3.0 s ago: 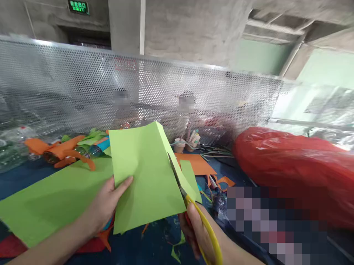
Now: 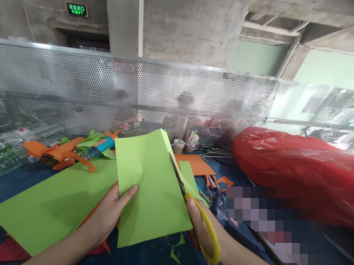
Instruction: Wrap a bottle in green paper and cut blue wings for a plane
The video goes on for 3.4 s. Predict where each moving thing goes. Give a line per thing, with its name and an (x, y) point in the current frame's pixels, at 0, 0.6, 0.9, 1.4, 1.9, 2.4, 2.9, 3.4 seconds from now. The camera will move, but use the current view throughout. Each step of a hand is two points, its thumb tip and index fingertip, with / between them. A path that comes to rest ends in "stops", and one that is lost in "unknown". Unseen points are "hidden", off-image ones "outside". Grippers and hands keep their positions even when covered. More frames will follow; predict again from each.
green paper sheet: (149, 188) (149, 191) (152, 196) (153, 199) (153, 198) (154, 198) (145, 200) (144, 198)
left hand: (139, 182)/(138, 175) (137, 181)/(138, 178) (140, 185)/(143, 180) (140, 189)/(143, 186) (140, 188)/(143, 183) (140, 187)/(141, 178) (121, 149)/(135, 156) (139, 130)/(147, 149)
right hand: (185, 194)/(182, 215) (182, 196)/(173, 210) (185, 192)/(168, 191) (187, 188)/(167, 185) (187, 189)/(171, 205) (186, 189)/(177, 210) (183, 194)/(180, 214) (185, 201)/(180, 225)

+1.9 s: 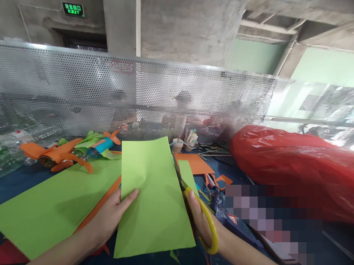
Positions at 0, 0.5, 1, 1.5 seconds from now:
green paper sheet: (152, 197) (153, 197) (144, 200) (143, 198)
yellow and red scissors: (188, 193) (188, 193) (184, 196) (183, 201)
left hand: (138, 188)/(141, 183) (138, 187)/(139, 178) (119, 149)/(133, 156) (137, 130)/(145, 149)
right hand: (185, 188)/(169, 205) (184, 188)/(176, 209) (181, 193)/(179, 213) (184, 200)/(179, 224)

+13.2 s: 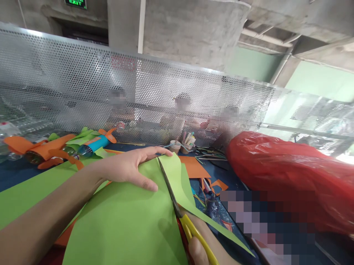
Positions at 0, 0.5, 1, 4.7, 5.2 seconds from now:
green paper sheet: (133, 217) (132, 217) (132, 217) (131, 218) (121, 216)
yellow and red scissors: hidden (181, 216) (181, 216) (177, 209) (165, 227)
green paper strip: (187, 199) (187, 199) (186, 199) (193, 194) (168, 178)
left hand: (159, 191)/(174, 155) (159, 191)/(174, 156) (158, 190)/(173, 156) (157, 187)/(168, 159) (148, 162)/(149, 159)

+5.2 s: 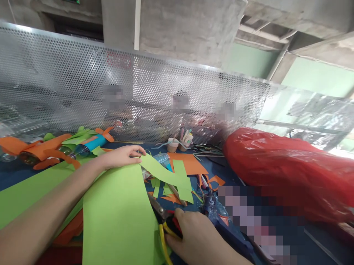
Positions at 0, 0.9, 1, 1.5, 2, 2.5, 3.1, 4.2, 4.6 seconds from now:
green paper sheet: (119, 213) (113, 219) (112, 219) (115, 216) (104, 208) (164, 171) (166, 183) (175, 177) (174, 175)
yellow and red scissors: (163, 222) (169, 234) stops
green paper strip: (166, 174) (163, 185) (162, 185) (181, 170) (192, 164) stops
clear plastic bottle: (159, 162) (159, 162) (159, 162) (159, 162) (159, 162) (159, 162) (159, 162) (157, 140) (154, 141)
left hand: (146, 160)/(146, 156) (146, 167)/(154, 166) (144, 167)/(153, 167) (146, 159)/(154, 141) (135, 152)/(146, 136) (136, 139)/(137, 139) (149, 172)/(145, 148) (161, 152)/(146, 140) (165, 155)/(163, 140)
right hand: (172, 233)/(176, 229) (177, 194)/(167, 192) (175, 197)/(168, 197) (187, 185)/(185, 178) (165, 208)/(158, 193) (181, 181)/(182, 175) (183, 183)/(184, 176) (205, 163)/(204, 155) (204, 165)/(201, 157)

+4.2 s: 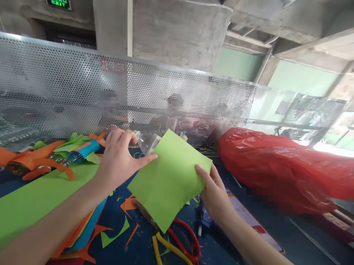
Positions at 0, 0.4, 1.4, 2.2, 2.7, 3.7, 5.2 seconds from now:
green paper sheet: (169, 179) (167, 177) (162, 185) (167, 193) (166, 196) (157, 202) (172, 160)
clear plastic bottle: (149, 144) (146, 145) (150, 152) (165, 175) (163, 171) (166, 162) (154, 165)
left hand: (154, 155)/(139, 144) (158, 158)/(156, 144) (156, 169)/(155, 149) (165, 181)/(161, 160) (168, 167)/(157, 162) (151, 171)/(146, 173) (175, 181)/(172, 161)
right hand: (196, 164)/(196, 156) (195, 166)/(193, 158) (190, 174)/(187, 163) (167, 204)/(175, 179) (172, 196)/(175, 169) (176, 185)/(170, 173) (180, 185)/(176, 170)

